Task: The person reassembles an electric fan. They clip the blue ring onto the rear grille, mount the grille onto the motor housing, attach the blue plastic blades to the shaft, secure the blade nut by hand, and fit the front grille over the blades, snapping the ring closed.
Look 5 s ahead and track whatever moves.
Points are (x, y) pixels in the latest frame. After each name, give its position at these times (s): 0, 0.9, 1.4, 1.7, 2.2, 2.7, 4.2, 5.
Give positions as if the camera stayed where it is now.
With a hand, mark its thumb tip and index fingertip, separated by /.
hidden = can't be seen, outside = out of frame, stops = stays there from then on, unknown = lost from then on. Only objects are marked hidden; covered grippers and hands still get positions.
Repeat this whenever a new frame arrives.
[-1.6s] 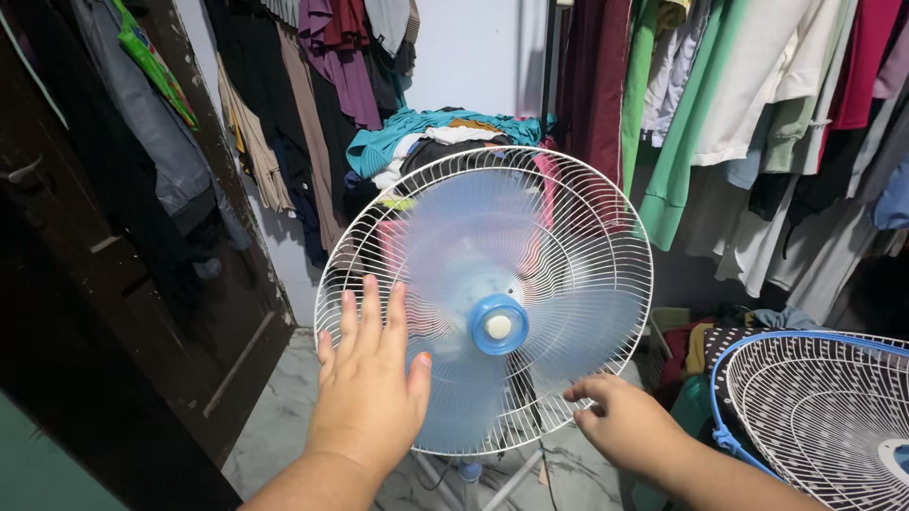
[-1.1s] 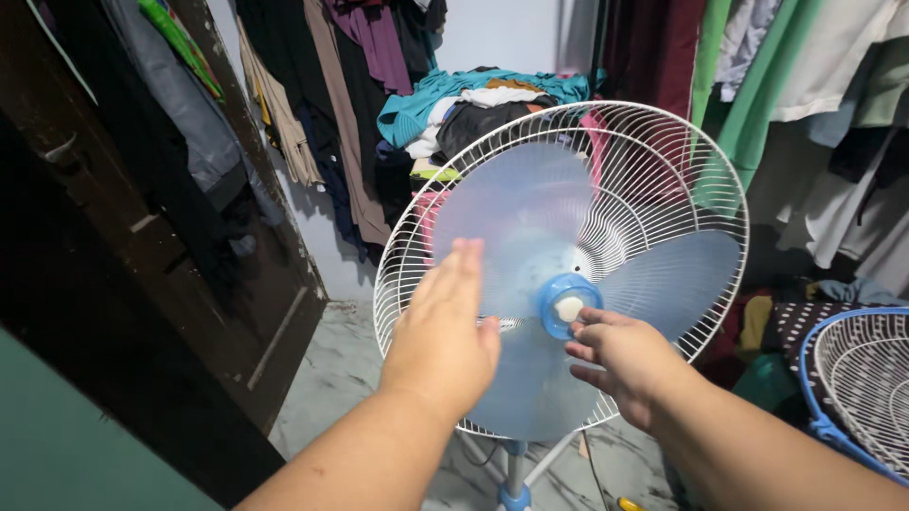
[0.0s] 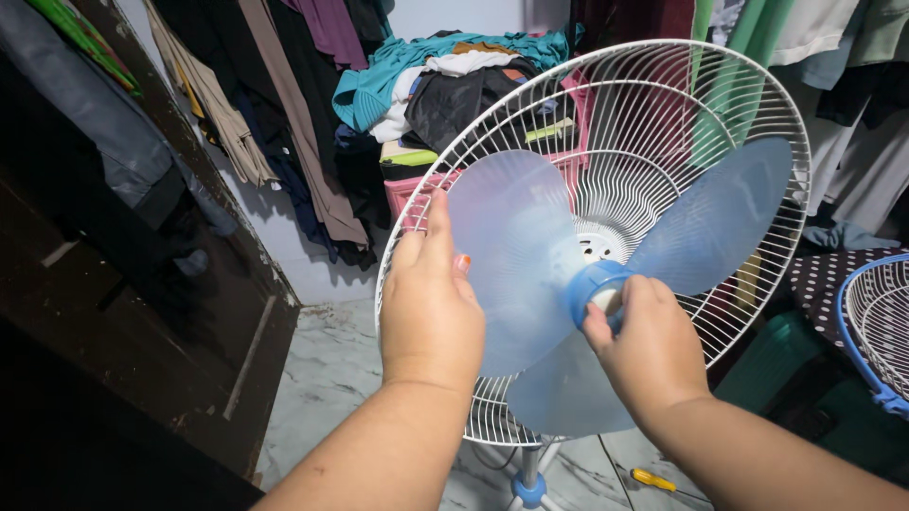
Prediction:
blue plastic ring: (892, 338) (892, 338) (892, 338) outside outside outside outside (764, 264)
blue blade nut with white center: (604, 298) (599, 301) (607, 316) stops
translucent blue fan blades: (585, 287) (581, 289) (593, 296) (590, 307) stops
left hand: (454, 270)/(436, 191) (451, 263)/(437, 196) (470, 277)/(449, 192) (496, 302)/(486, 211) (708, 376)/(736, 294) (771, 410)/(803, 334) (722, 107)/(616, 34) (537, 236)/(510, 215)
right hand: (590, 312)/(625, 311) (589, 308)/(623, 316) (657, 322)/(673, 327) (823, 396)/(825, 360) outside outside unknown

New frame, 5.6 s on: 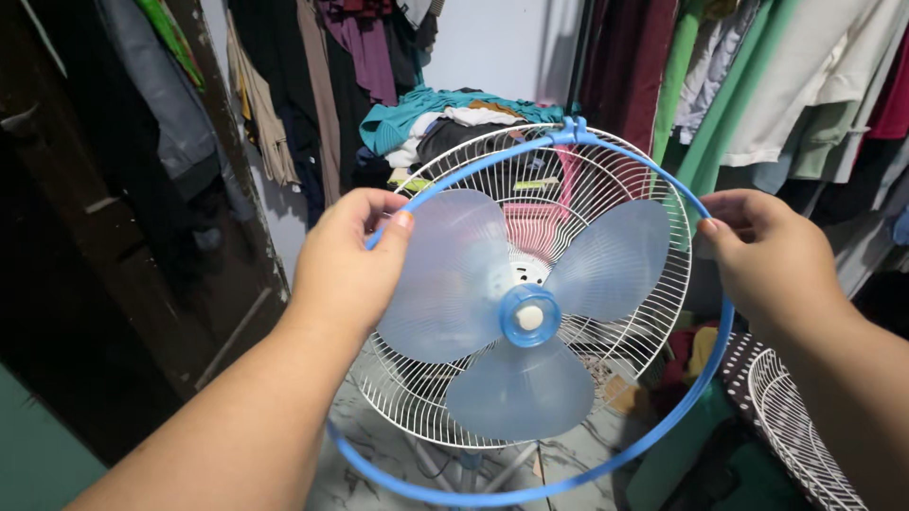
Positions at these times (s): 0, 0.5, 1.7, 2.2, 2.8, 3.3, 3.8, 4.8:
blue plastic ring: (528, 315) (536, 280) (520, 289) (533, 252) (517, 262) (524, 266) (514, 268) (507, 287)
left hand: (404, 219)/(399, 210) (392, 172)/(388, 162) (377, 224)/(365, 198) (372, 398)/(357, 385) (385, 411)/(382, 403) (392, 409)/(389, 408) (392, 410)/(386, 408) (428, 416)/(426, 407)
right hand: (704, 220)/(701, 207) (697, 171)/(688, 147) (677, 219)/(679, 209) (679, 382)/(673, 371) (638, 376)/(633, 375) (634, 387)/(630, 380) (626, 384)/(618, 380) (557, 414)/(550, 411)

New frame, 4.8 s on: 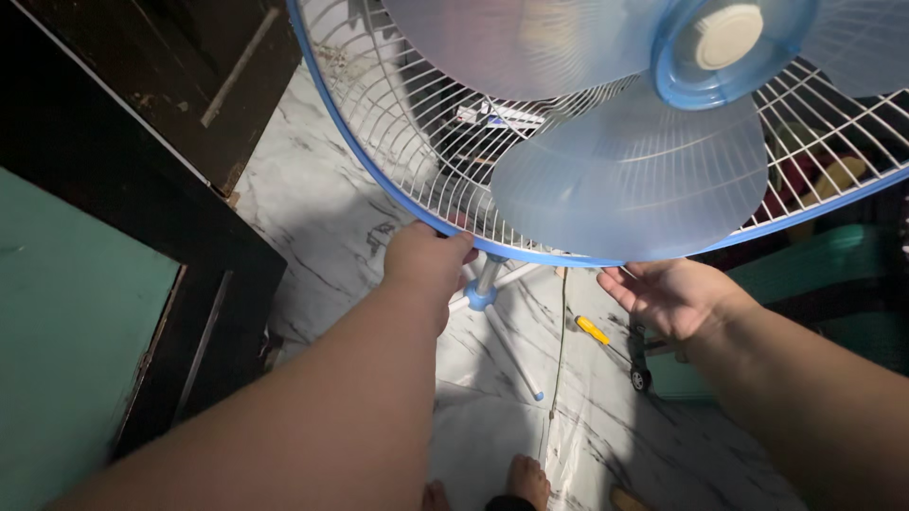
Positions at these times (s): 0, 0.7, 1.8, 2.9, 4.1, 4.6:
blue plastic ring: (625, 64) (632, 54) outside outside outside outside
left hand: (469, 238)/(467, 226) (452, 227)/(444, 222) (382, 164)/(362, 155) outside unknown
right hand: (627, 259)/(616, 254) (640, 250)/(627, 257) (828, 189)/(820, 193) outside outside outside/(696, 462)

